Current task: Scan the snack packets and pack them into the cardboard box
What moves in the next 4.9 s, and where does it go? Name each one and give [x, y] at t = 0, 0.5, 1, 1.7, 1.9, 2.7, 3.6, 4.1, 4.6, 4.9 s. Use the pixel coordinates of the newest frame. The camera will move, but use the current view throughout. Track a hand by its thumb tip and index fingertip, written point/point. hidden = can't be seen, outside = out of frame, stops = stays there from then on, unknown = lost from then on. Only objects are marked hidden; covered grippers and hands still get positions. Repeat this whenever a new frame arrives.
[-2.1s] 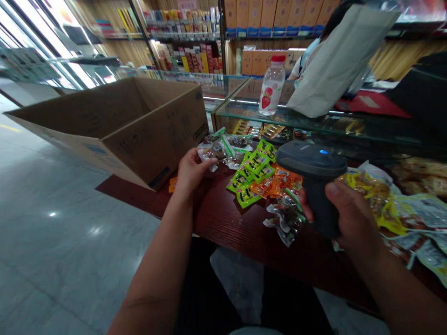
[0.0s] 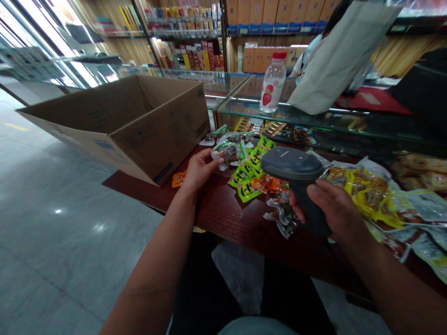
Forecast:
black handheld barcode scanner: [298, 180] [374, 155] [358, 157] [334, 164] [330, 164] [332, 166] [305, 179] [293, 185] stops
clear snack packet with green strip: [229, 153] [303, 197] [310, 222] stops
clear snack packet with green strip: [212, 137] [212, 137] [212, 137] [216, 134] [214, 135] [225, 186] [225, 177] [223, 174] stops
left hand: [226, 160]/[219, 159] [296, 204]/[283, 200] [235, 152]/[236, 156] [210, 145]/[202, 138] [203, 141]/[202, 139] [211, 203]/[219, 196] [214, 179]/[212, 176] [211, 174]/[212, 173] stops
right hand: [303, 185]/[296, 202] [399, 156]/[351, 158] [379, 162]/[341, 163] [348, 168]/[320, 183] [345, 169]/[316, 185] [345, 168]/[316, 177] [314, 183]/[302, 197] [300, 192]/[294, 211] stops

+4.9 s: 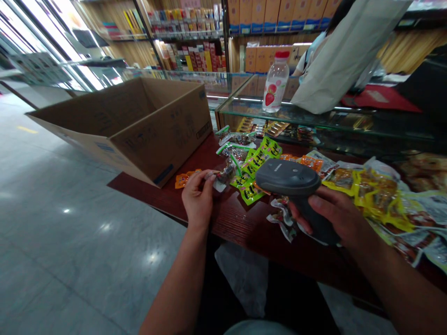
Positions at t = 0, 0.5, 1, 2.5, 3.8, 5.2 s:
black handheld barcode scanner: [295, 189] [318, 176] [317, 175] [314, 175] stops
clear snack packet with green strip: [225, 175] [260, 201] [262, 206] stops
clear snack packet with green strip: [234, 151] [234, 151] [234, 151] [234, 146] [227, 166] [226, 168]
left hand: [213, 176]/[215, 174] [248, 203]/[243, 210] [224, 166]/[224, 171] [221, 146]/[220, 146] [220, 152]/[220, 152] [226, 144]/[219, 143]
right hand: [304, 197]/[298, 215] [329, 178]/[306, 183] [328, 178]/[306, 182] [321, 181]/[309, 192] [322, 176]/[309, 190] [322, 176]/[311, 194]

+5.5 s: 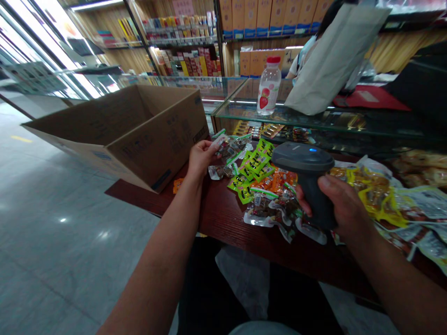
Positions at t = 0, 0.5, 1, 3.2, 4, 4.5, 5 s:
black handheld barcode scanner: [309, 174] [309, 175] [311, 173] [315, 169] [312, 171] [300, 184] [297, 198]
clear snack packet with green strip: [225, 147] [222, 141] [221, 142] [221, 196] stops
clear snack packet with green strip: hidden hidden hidden hidden [226, 143] [226, 173] [224, 175]
right hand: [315, 177]/[305, 194] [315, 178]/[304, 194] [318, 179]/[308, 194] [322, 172]/[302, 181] [317, 174]/[301, 188] [305, 189]/[297, 205] [302, 206]/[296, 220]

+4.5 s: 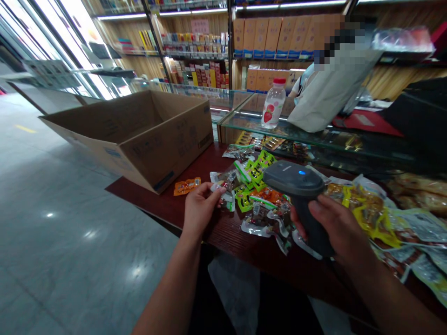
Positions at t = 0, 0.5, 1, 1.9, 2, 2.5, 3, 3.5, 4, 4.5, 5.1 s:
black handheld barcode scanner: [300, 195] [297, 208] [299, 212] [311, 214] [311, 211] [320, 213] [324, 214] [328, 229] [325, 239] [327, 241] [323, 231]
clear snack packet with green strip: [238, 153] [238, 153] [238, 153] [238, 153] [238, 153] [241, 155] [238, 164] [230, 179] stops
right hand: [305, 200]/[297, 215] [301, 217]/[296, 230] [305, 222]/[297, 236] [316, 219]/[308, 237] [317, 215]/[310, 236] [325, 217]/[314, 231] [332, 219]/[317, 229] [336, 234]/[323, 251] [333, 250]/[316, 264] [334, 248]/[319, 265] [331, 237]/[315, 253]

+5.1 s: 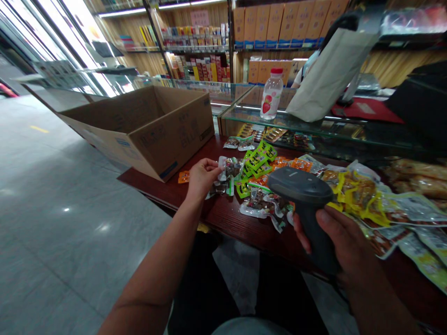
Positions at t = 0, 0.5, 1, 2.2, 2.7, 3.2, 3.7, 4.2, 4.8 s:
black handheld barcode scanner: [306, 205] [305, 195] [312, 195] [332, 221] [328, 218] [319, 209] [311, 197] [319, 197] [328, 212]
clear snack packet with green strip: [232, 142] [232, 142] hidden [236, 162] [236, 163] [229, 165] [231, 163] [231, 163] hidden
clear snack packet with green strip: [246, 143] [246, 143] [246, 143] [246, 143] [246, 143] [246, 143] [246, 143] [244, 139] [245, 156]
left hand: [226, 168]/[218, 168] [229, 149]/[226, 150] unknown
right hand: [311, 208]/[299, 224] [308, 198]/[299, 211] [315, 197]/[307, 206] [339, 230]/[319, 248] [333, 228]/[314, 247] [322, 216]/[311, 232] [312, 200]/[300, 205] [321, 199]/[311, 213] [333, 222]/[316, 237]

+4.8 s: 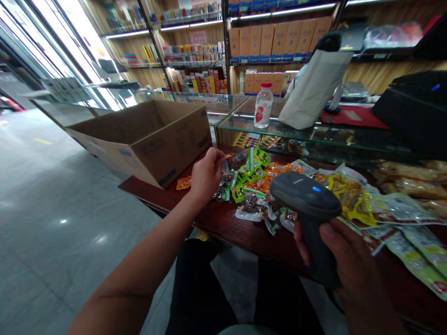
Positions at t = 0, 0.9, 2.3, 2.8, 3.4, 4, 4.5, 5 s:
black handheld barcode scanner: [311, 212] [306, 218] [297, 218] [306, 222] stops
clear snack packet with green strip: [237, 163] [227, 171] [222, 176] stops
left hand: [223, 159]/[223, 161] [216, 166]/[213, 168] [233, 280]/[220, 246] [229, 294]/[215, 258] [240, 268]/[224, 238] [226, 283]/[224, 260] [226, 292]/[227, 269] [220, 257]/[226, 266]
right hand: [315, 221]/[301, 236] [309, 224]/[294, 235] [303, 217]/[294, 226] [311, 220]/[300, 225] stops

